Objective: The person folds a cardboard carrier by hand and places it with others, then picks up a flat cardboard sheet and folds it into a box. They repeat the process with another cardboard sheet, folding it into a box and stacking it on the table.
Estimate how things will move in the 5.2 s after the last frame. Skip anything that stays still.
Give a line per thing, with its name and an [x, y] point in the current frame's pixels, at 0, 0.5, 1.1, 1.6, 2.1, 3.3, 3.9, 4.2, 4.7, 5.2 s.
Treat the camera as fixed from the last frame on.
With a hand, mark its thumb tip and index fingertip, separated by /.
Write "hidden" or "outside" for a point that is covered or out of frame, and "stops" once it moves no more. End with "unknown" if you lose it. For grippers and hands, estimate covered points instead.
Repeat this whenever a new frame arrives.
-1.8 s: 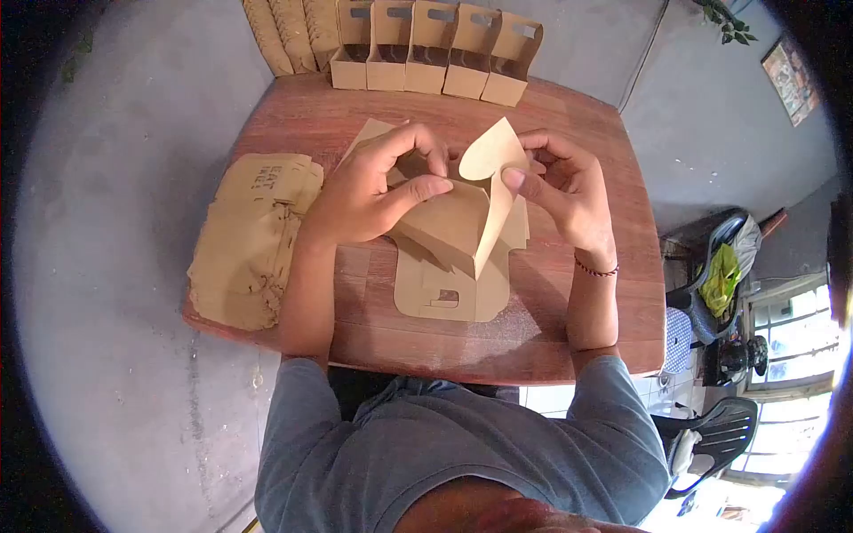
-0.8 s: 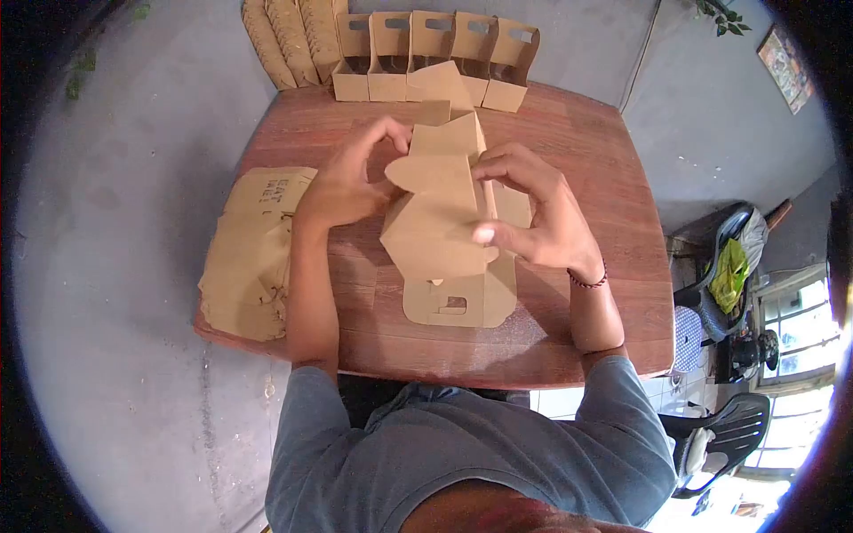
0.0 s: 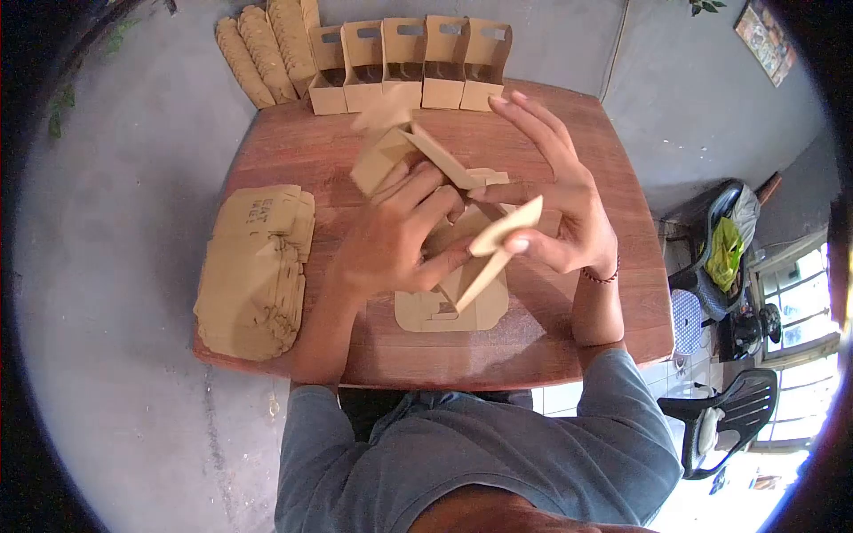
brown cardboard carrier: [446, 207] [454, 193] [450, 192] [445, 199] [443, 188] [427, 186] [420, 187] [422, 189] [423, 189] [441, 191]
left hand: [467, 251]/[456, 211] [482, 261]/[444, 233] [494, 251]/[456, 224] [490, 275]/[446, 230] [489, 266]/[453, 223] [446, 184]/[438, 158] [390, 148]/[364, 132] [379, 153]/[367, 133] [370, 174]/[369, 150] [373, 147]/[377, 126]
right hand: [497, 259]/[490, 199] [504, 259]/[490, 163] [522, 148]/[495, 156] [481, 179]/[477, 161] [489, 191]/[481, 172] [463, 173]/[454, 142] [460, 173]/[456, 149] [462, 170]/[459, 148] [461, 169]/[454, 148] [495, 154]/[484, 112]

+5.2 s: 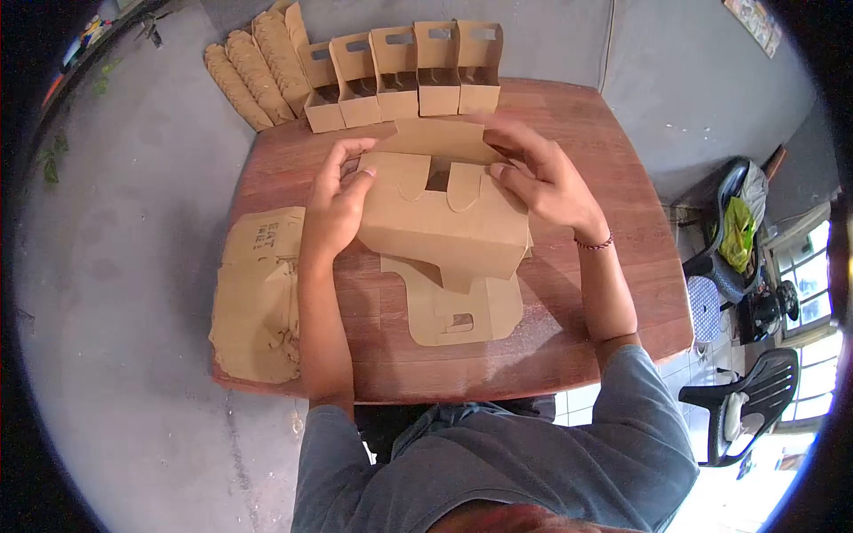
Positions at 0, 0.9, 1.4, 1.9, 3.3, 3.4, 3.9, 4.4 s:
brown cardboard carrier: [443, 207] [445, 206] [453, 200] [447, 219] [437, 240] [434, 241] [425, 234] [435, 242]
left hand: [370, 167]/[372, 144] [410, 210]/[390, 122] [404, 217]/[403, 143] [426, 227]/[397, 176] [466, 302]/[432, 194] [467, 298]/[439, 194] [468, 281]/[439, 180] [473, 296]/[451, 188]
right hand: [494, 164]/[479, 120] [477, 189]/[472, 156] [532, 116]/[485, 156] [477, 227]/[469, 184] [507, 169]/[462, 182] [477, 194]/[455, 188] [468, 219]/[492, 189] [471, 222]/[515, 204]

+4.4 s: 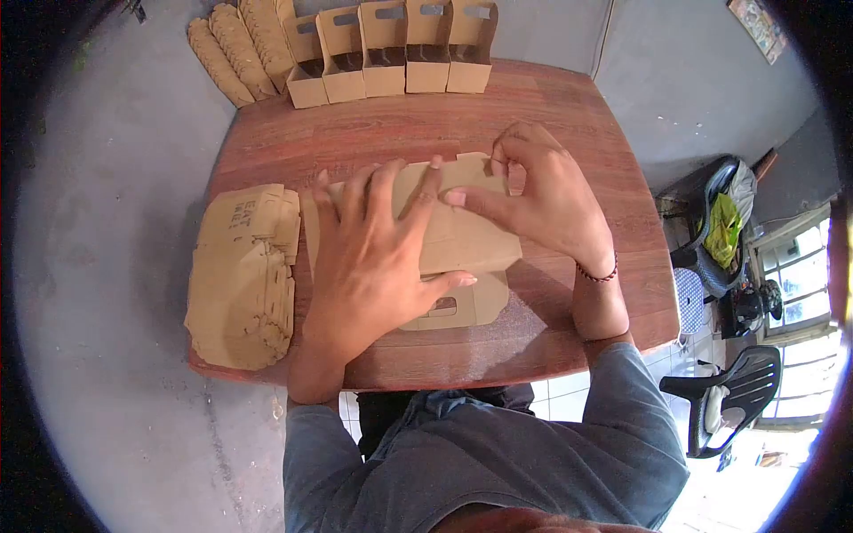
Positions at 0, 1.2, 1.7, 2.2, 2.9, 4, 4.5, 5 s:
brown cardboard carrier: [420, 220] [411, 244] [420, 242] [415, 165] [491, 202] [450, 265] [507, 297] [441, 140]
left hand: [460, 279]/[440, 161] [459, 303]/[404, 163] [463, 283]/[409, 160] [282, 135]/[329, 108] [376, 168]/[430, 148] [337, 111]/[371, 81] [432, 278]/[403, 102] [334, 116]/[345, 101]
right hand: [460, 199]/[508, 182] [461, 201]/[481, 202] [457, 186]/[468, 181] [524, 174]/[518, 68] [482, 75]/[482, 39] [467, 300]/[471, 146] [460, 203]/[493, 121] [475, 142]/[472, 119]

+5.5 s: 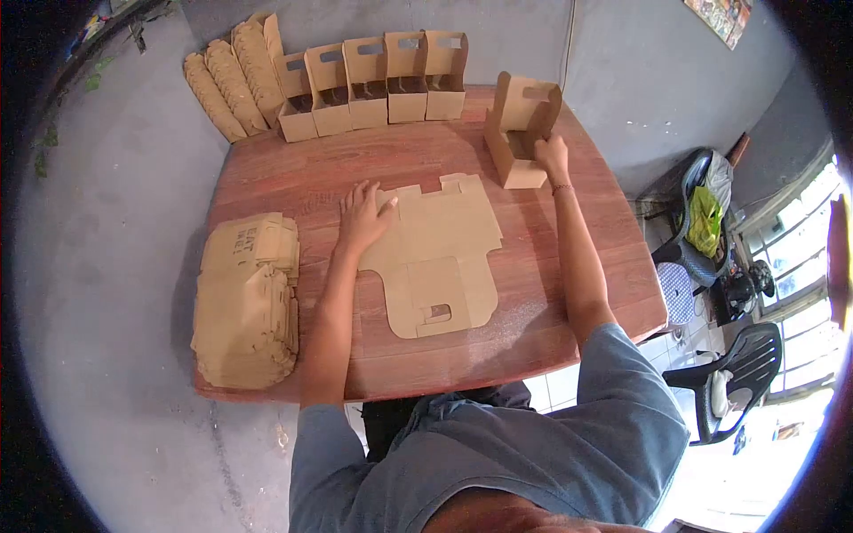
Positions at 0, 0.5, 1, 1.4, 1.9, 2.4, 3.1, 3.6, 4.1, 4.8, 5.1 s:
brown cardboard carrier: [521, 136] [491, 95] [472, 71] [469, 68] [479, 79] stops
die-cut brown cardboard sheet: [433, 249] [433, 249] [433, 249] [433, 249] [433, 249] [431, 253] [442, 182] [413, 159] [421, 196] [434, 230] [430, 231]
left hand: [392, 201]/[374, 183] [394, 201]/[376, 185] [402, 202]/[378, 182] [401, 204]/[378, 183] [393, 203]/[372, 183] [379, 218]/[357, 216] [349, 140]/[343, 135] [358, 192]/[327, 130] [338, 173]/[344, 171] [337, 211]/[333, 199] [369, 189]/[349, 178]
right hand: [538, 139]/[540, 133] [505, 101]/[511, 103] [479, 75]/[485, 81] [468, 62]/[478, 58] [505, 186]/[511, 169] [482, 226]/[492, 209] [532, 162]/[537, 155] [462, 163]/[483, 90] [450, 173]/[461, 109] [499, 245]/[460, 117] [480, 230]/[450, 126]

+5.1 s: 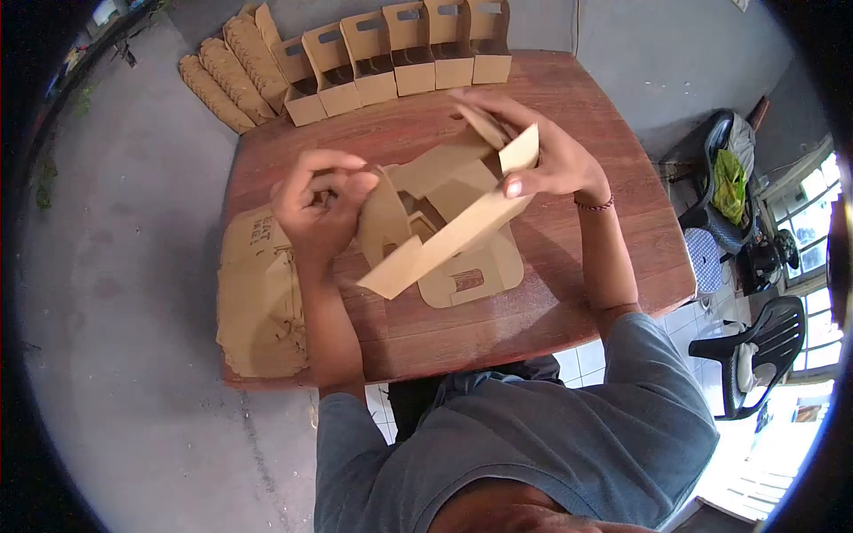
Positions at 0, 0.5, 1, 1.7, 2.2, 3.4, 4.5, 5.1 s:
die-cut brown cardboard sheet: [446, 207] [441, 221] [441, 216] [439, 182] [427, 174] [441, 183] [451, 173] [457, 179]
left hand: [374, 169]/[352, 159] [382, 226]/[370, 164] [390, 289]/[335, 137] [382, 294]/[371, 136] [403, 246]/[345, 122] [422, 232]/[375, 130] [426, 202]/[374, 142] [426, 201]/[366, 139]
right hand: [498, 204]/[458, 94] [484, 201]/[464, 124] [480, 187]/[473, 121] [472, 154]/[472, 93] [474, 155]/[466, 124] [490, 143]/[501, 148] [632, 133]/[633, 127] [602, 133]/[602, 124]

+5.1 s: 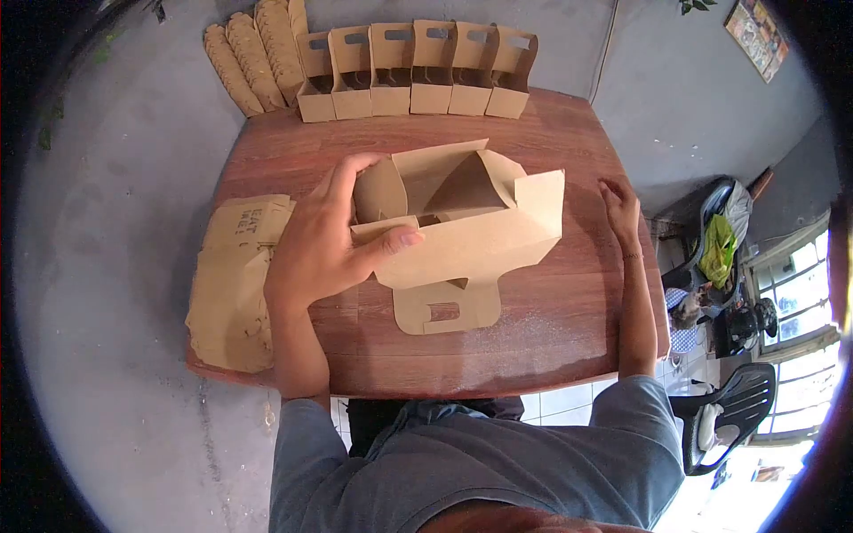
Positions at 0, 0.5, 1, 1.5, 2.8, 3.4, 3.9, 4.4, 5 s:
die-cut brown cardboard sheet: [456, 216] [458, 206] [459, 209] [457, 207] [467, 209] [466, 213] [464, 218] [469, 218] [479, 217]
dark kitten with white paws: [686, 309] [686, 309] [686, 309] [686, 309] [634, 190] [564, 149] [680, 267] [629, 405] [555, 409]
left hand: [422, 236]/[373, 158] [425, 234]/[380, 153] [428, 240]/[388, 155] [428, 241]/[388, 155] [437, 251]/[400, 156] [430, 246]/[396, 158] [431, 251]/[397, 159] [437, 248]/[398, 159] [429, 244]/[394, 168]
right hand: [605, 187]/[606, 178] [578, 167]/[558, 141] [542, 203]/[533, 167] [538, 199]/[532, 161] [624, 153]/[621, 140] [582, 166]/[572, 141] [706, 284]/[708, 263] [624, 354]/[633, 337] [578, 341]/[587, 333]

